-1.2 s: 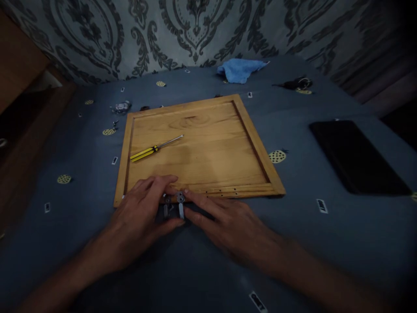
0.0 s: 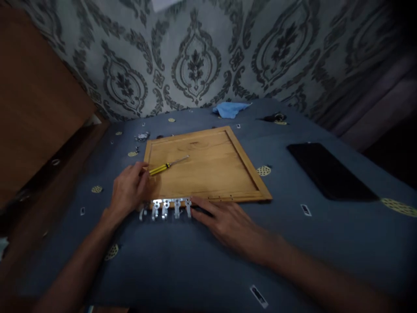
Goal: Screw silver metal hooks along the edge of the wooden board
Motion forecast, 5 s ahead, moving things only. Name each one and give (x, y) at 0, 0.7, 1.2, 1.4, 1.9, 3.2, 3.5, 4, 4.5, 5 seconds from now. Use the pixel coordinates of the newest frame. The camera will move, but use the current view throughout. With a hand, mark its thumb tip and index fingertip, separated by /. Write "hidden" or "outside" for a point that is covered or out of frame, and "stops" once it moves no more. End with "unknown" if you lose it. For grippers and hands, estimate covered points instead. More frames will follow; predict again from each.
small metal screw: hidden hidden hidden hidden hidden (136, 154) (135, 156) (132, 157) (129, 158) (129, 159)
left hand: (148, 173)/(151, 169) (134, 169)/(131, 164) (137, 161)/(133, 155) (139, 155)/(135, 149) (136, 152)/(132, 147) (137, 155)/(135, 149) (136, 156)/(134, 150) (134, 159)/(131, 156) (128, 162)/(129, 161) (128, 162)/(129, 162)

